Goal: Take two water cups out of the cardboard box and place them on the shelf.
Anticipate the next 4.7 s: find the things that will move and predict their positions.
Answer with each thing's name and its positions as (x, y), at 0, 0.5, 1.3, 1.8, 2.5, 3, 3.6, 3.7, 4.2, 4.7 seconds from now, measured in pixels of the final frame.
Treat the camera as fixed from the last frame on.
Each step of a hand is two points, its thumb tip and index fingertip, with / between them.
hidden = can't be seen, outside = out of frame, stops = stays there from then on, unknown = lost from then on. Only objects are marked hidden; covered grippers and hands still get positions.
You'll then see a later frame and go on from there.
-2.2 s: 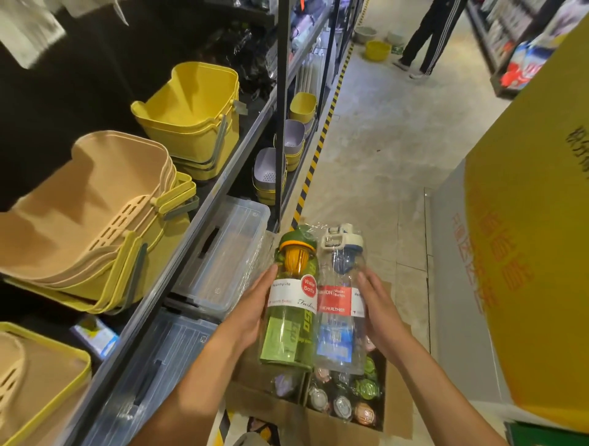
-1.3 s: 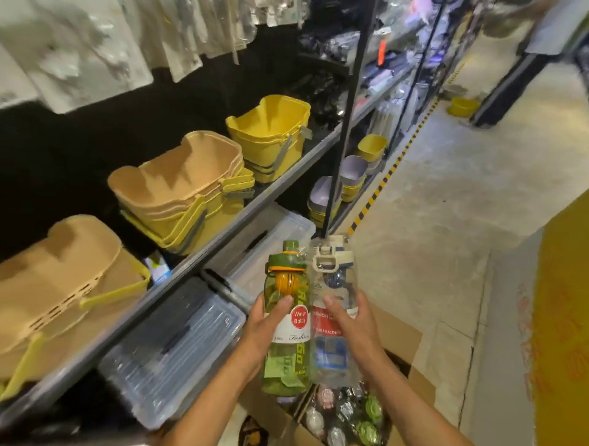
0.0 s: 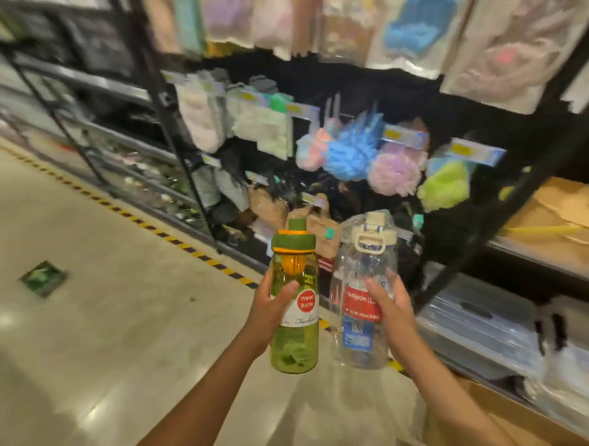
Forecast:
green water bottle with green and orange lid: (295, 299) (106, 308) outside outside (28, 114) (70, 90) (73, 80) (72, 80) (67, 77) (68, 76)
clear water bottle with cream lid and red label: (364, 294) (180, 262) (52, 196) (14, 163) (68, 111) (99, 94) (100, 84) (101, 82) (92, 45) (112, 53)
left hand: (300, 286)/(295, 267) (93, 289)/(106, 281) outside outside (19, 100)/(33, 108) (64, 79)/(82, 85) (67, 69)/(87, 76) (66, 68)/(87, 76) (61, 65)/(82, 73) (61, 64)/(83, 72)
right hand: (359, 279)/(369, 266) (152, 252)/(182, 238) (32, 186)/(41, 184) outside/(11, 152) (52, 96)/(75, 102) (81, 77)/(110, 86) (84, 76)/(106, 78) (86, 75)/(106, 74) (76, 53)/(91, 38) (96, 60)/(112, 46)

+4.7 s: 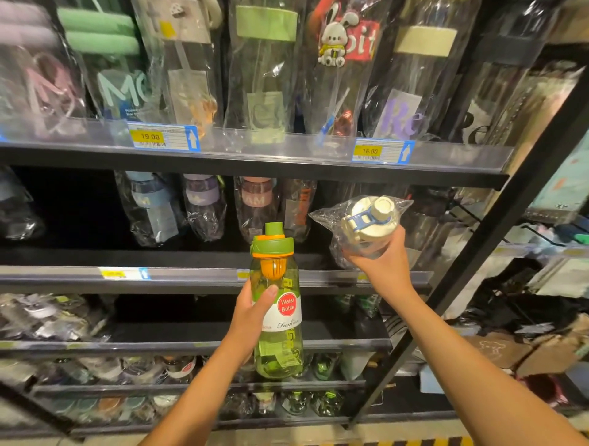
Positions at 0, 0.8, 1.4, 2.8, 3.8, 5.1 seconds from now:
green water bottle with green and orange lid: (276, 304) (276, 301) (286, 286) (313, 228) (316, 228) hidden
left hand: (280, 290)/(277, 277) (279, 287)/(277, 276) (294, 275)/(283, 257) (330, 237)/(305, 225) (324, 259)/(304, 242) outside
right hand: (344, 252)/(380, 220) (348, 223)/(377, 222) (347, 241)/(378, 228) (361, 272)/(384, 250) (362, 272)/(385, 252) outside

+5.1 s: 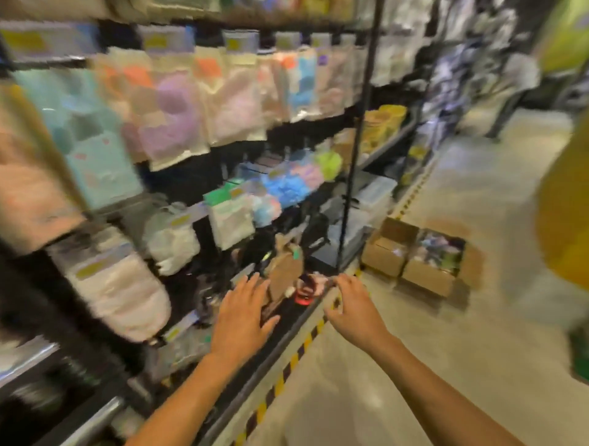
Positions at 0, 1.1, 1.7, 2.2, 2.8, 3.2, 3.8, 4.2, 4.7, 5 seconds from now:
purple water bottle with green strap: (398, 251) (398, 251) (398, 251) (398, 251) (398, 251) (401, 254) (402, 244) (403, 234) (419, 198) (432, 163)
clear water bottle with orange lettering: hidden (419, 262) (419, 262) (419, 262) (419, 262) (419, 262) (417, 260) (421, 250) (436, 207) (451, 170)
left hand: (279, 320)/(266, 283) (412, 222)/(411, 208) (420, 208)/(419, 202) (412, 214)/(412, 211) (404, 251)/(401, 244) (402, 258)/(397, 251) (402, 247)/(397, 241) (404, 236)/(398, 232) (421, 199)/(415, 198) (434, 164)/(430, 161)
right hand: (325, 308)/(329, 281) (443, 227)/(453, 216) (443, 210)/(449, 206) (432, 216)/(436, 216) (422, 253)/(426, 252) (419, 258)/(425, 256) (415, 259)/(422, 260) (419, 249)/(427, 250) (439, 206)/(445, 206) (452, 166)/(453, 162)

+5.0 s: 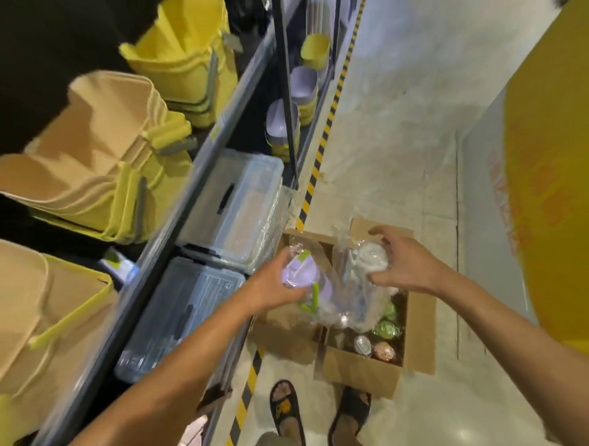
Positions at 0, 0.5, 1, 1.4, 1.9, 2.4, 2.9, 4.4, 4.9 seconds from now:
purple water bottle with green strap: (307, 283) (347, 250) (356, 267) (355, 259) (345, 253) (343, 248) (320, 244) (252, 390) outside
clear water bottle with orange lettering: (364, 280) (406, 251) (413, 281) (411, 273) (403, 265) (400, 261) (375, 260) (340, 357) outside
left hand: (313, 291)/(306, 254) (335, 212)/(307, 179) (354, 206)/(365, 214) (342, 229)/(359, 233) (348, 238)/(348, 230) (344, 234)/(348, 232) (321, 235)/(327, 228) (267, 376)/(268, 374) outside
right hand: (367, 282)/(368, 236) (414, 188)/(427, 167) (425, 235)/(416, 199) (420, 233)/(417, 224) (413, 225)/(405, 224) (418, 231)/(393, 226) (385, 237)/(371, 230) (318, 373)/(321, 326) outside

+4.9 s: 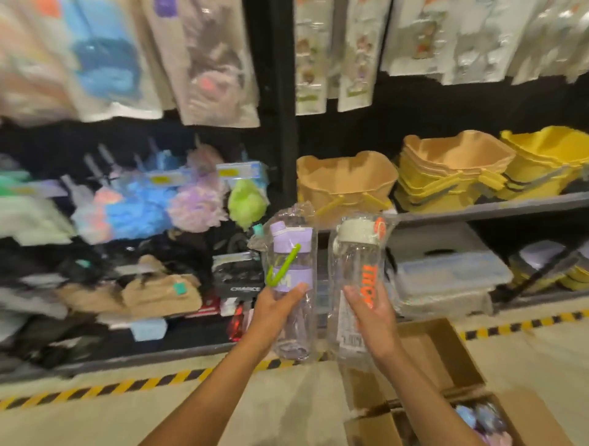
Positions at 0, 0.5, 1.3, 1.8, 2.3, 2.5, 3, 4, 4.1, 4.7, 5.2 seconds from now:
purple water bottle with green strap: (292, 289) (38, 396) outside outside outside hidden hidden outside outside outside outside
clear water bottle with orange lettering: (356, 287) (123, 356) outside outside outside outside outside outside outside outside outside
left hand: (309, 282)/(300, 296) (50, 387)/(52, 378) outside outside outside unknown
right hand: (344, 290)/(352, 271) (96, 367)/(115, 337) outside outside outside outside outside outside outside outside outside

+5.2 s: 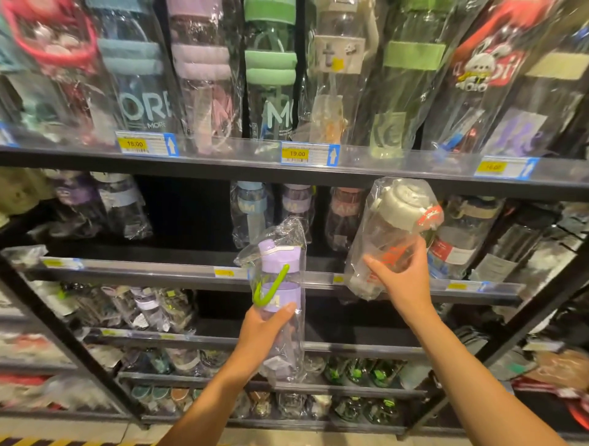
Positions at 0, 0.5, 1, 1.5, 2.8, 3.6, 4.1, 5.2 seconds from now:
purple water bottle with green strap: (280, 305) (282, 301) (278, 300) (272, 296) (323, 231) (321, 229) stops
clear water bottle with orange lettering: (390, 239) (380, 232) (372, 232) stops
left hand: (294, 305)/(293, 299) (291, 303)/(293, 289) (291, 298)/(288, 289) (293, 295)/(281, 282) (341, 246)/(322, 235) (334, 245)/(316, 238) (329, 254)/(309, 242) (313, 267)/(293, 244)
right hand: (366, 259)/(395, 230) (355, 252)/(385, 228) (352, 240)/(377, 234) (351, 249)/(391, 232) (375, 287)/(394, 264) (376, 288)/(392, 267) (375, 287)/(390, 266) (367, 283)/(383, 265)

